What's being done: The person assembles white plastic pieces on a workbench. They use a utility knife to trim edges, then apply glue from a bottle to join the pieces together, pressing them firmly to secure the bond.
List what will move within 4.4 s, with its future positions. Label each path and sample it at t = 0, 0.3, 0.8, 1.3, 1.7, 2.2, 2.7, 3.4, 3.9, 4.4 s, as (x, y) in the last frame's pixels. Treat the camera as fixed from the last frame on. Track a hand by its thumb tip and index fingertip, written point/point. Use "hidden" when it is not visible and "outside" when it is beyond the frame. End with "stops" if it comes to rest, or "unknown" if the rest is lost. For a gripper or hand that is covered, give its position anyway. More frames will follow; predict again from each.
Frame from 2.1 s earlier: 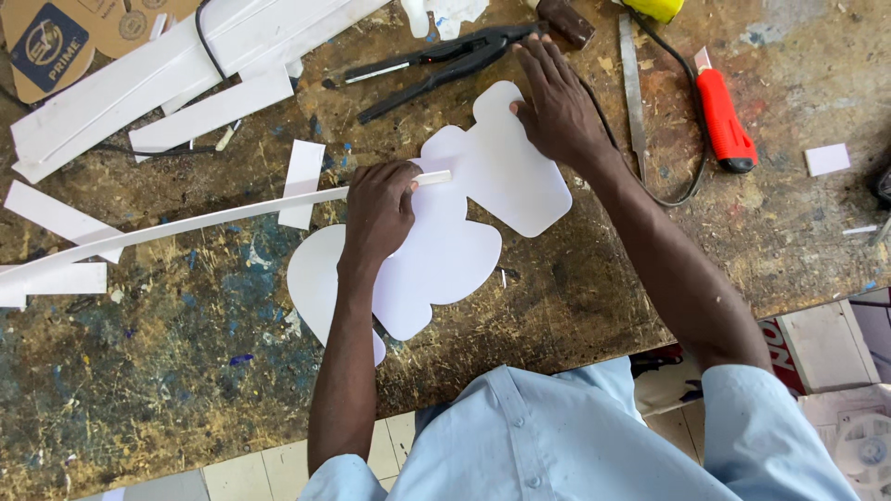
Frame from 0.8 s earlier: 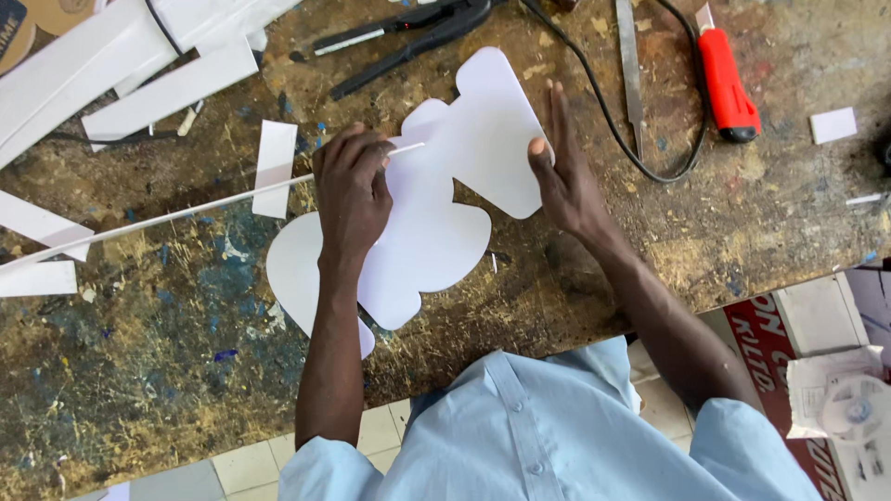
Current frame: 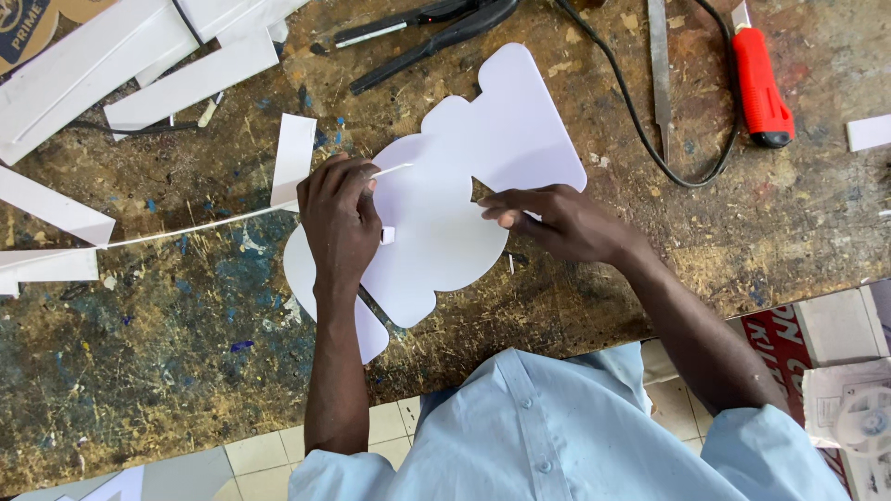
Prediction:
long white plastic strip: (206, 225) (207, 223) (192, 228) (216, 226) (203, 232) (174, 247) (186, 243) (205, 231) (205, 214) (210, 207)
left hand: (370, 181)/(379, 173) (370, 182)/(384, 175) (372, 192)/(382, 178) (371, 191)/(382, 177) (370, 193)/(380, 179) (310, 187)/(322, 178) (344, 186)/(355, 174) (376, 155)/(396, 134) (369, 147)/(406, 132) (376, 142)/(414, 132)
right hand: (501, 211)/(481, 204) (514, 176)/(504, 164) (526, 127)/(510, 115) (535, 132)/(512, 121) (526, 130)/(511, 122) (520, 129)/(508, 122) stops

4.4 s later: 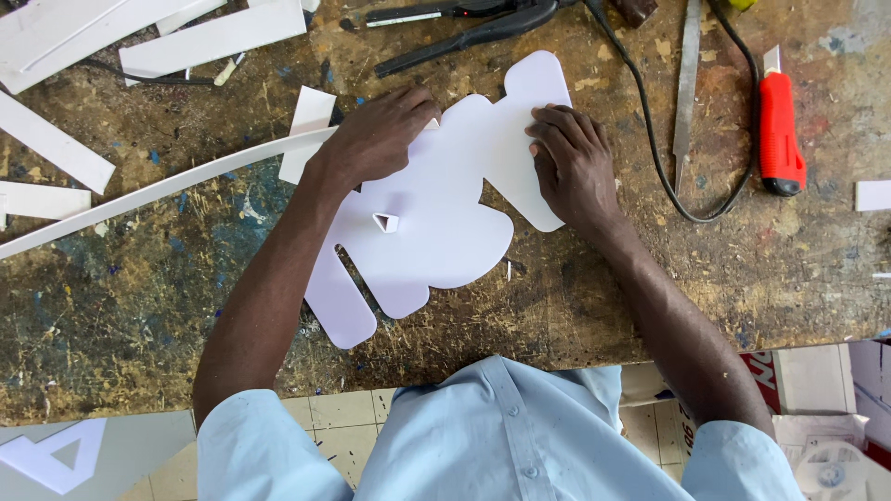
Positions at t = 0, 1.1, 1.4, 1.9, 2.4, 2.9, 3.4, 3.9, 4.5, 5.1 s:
long white plastic strip: (216, 168) (214, 169) (223, 167) (219, 166) (224, 163) (221, 164) (212, 168) (217, 168) (222, 164) (234, 163)
right hand: (537, 144)/(530, 135) (529, 151)/(519, 136) (490, 149)/(476, 138) (443, 131)/(451, 128) (447, 124)/(451, 125) (446, 127)/(450, 131) (471, 126)/(455, 123) (506, 118)/(485, 98) (521, 131)/(507, 115) (519, 132)/(507, 117)

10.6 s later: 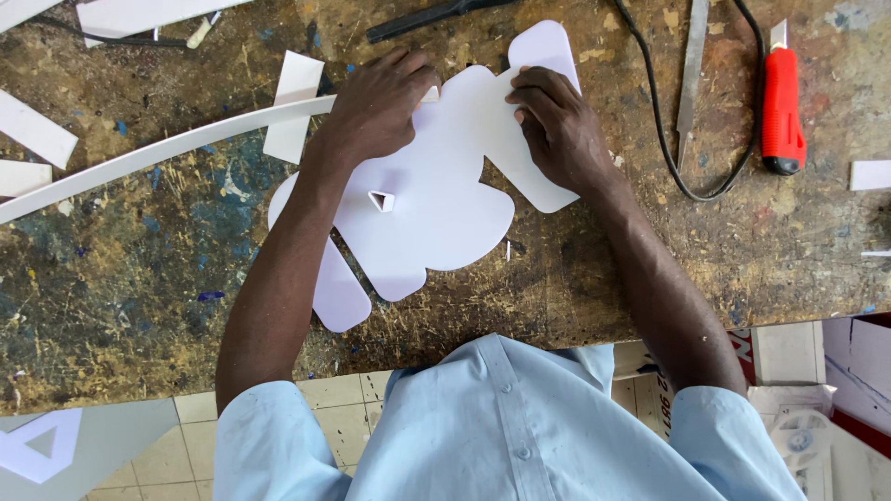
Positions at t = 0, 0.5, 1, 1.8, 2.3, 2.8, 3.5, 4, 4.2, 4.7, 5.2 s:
long white plastic strip: (216, 132) (204, 137) (212, 133) (222, 132) (224, 129) (215, 132) (226, 125) (247, 99) (258, 94) (276, 78) (281, 71)
left hand: (395, 105)/(428, 91) (395, 103)/(425, 92) (402, 101)/(430, 92) (396, 103)/(430, 93) (398, 101)/(423, 93) (397, 104)/(422, 88) (390, 105)/(423, 94) (413, 97)/(420, 91) (418, 106)/(428, 95) (414, 106)/(429, 100) (423, 101)/(429, 96)
right hand: (522, 108)/(511, 99) (487, 128)/(466, 124) (505, 127)/(492, 122) (536, 118)/(549, 115) (553, 80)/(590, 114) (476, 101)/(513, 117) (482, 107)/(518, 121) (484, 102)/(515, 118) (485, 101)/(514, 117) stops

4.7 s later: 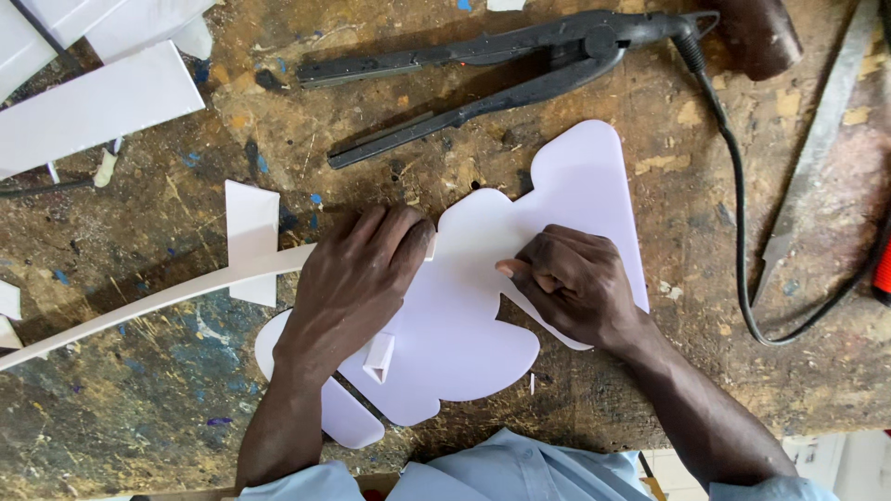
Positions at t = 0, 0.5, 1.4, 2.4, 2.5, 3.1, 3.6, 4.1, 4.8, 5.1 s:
long white plastic strip: (212, 281) (216, 272) (222, 262) (202, 278) (186, 295) (98, 352) (113, 336) (105, 360) (103, 348) (101, 347)
small white glue bottle: hidden hidden hidden hidden hidden hidden (570, 337) (471, 349) (465, 347) (471, 341)
left hand: (402, 247)/(421, 241) (413, 242)/(421, 239) (416, 242)/(422, 239) (403, 240)/(418, 241) (404, 240)/(414, 245) (387, 250)/(417, 230) (390, 239)/(421, 214) (374, 242)/(409, 239) (383, 236)/(404, 241) (383, 238)/(415, 229)
right hand: (503, 262)/(544, 293) (506, 262)/(545, 296) (511, 257)/(553, 294) (509, 264)/(561, 291) (509, 266)/(560, 288) outside (538, 335)/(572, 302) (494, 339)/(475, 350) (508, 340)/(467, 350) (502, 334)/(478, 345)

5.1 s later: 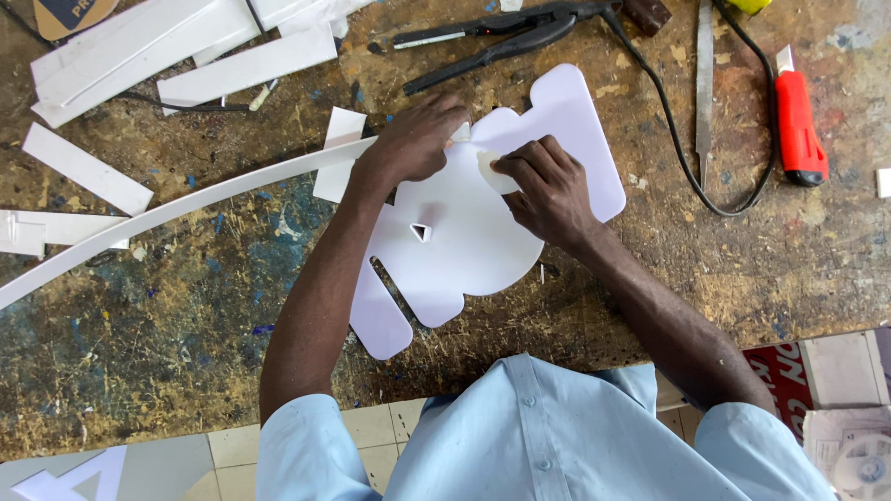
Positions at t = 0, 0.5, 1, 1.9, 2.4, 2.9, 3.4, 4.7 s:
small white glue bottle: (496, 170) (522, 164) (597, 108) (622, 67) stops
left hand: (433, 142)/(455, 137) (455, 139)/(463, 129) (439, 142)/(460, 137) (427, 148)/(457, 140) (438, 142)/(461, 136) (438, 141)/(461, 133) (440, 144)/(455, 141) (425, 145)/(431, 130)
right hand: (517, 179)/(501, 166) (519, 166)/(521, 155) (578, 110)/(622, 87) (612, 89)/(654, 34) (655, 98)/(663, 92) (524, 137)/(552, 150) (468, 137)/(468, 134) (467, 133)/(472, 136)

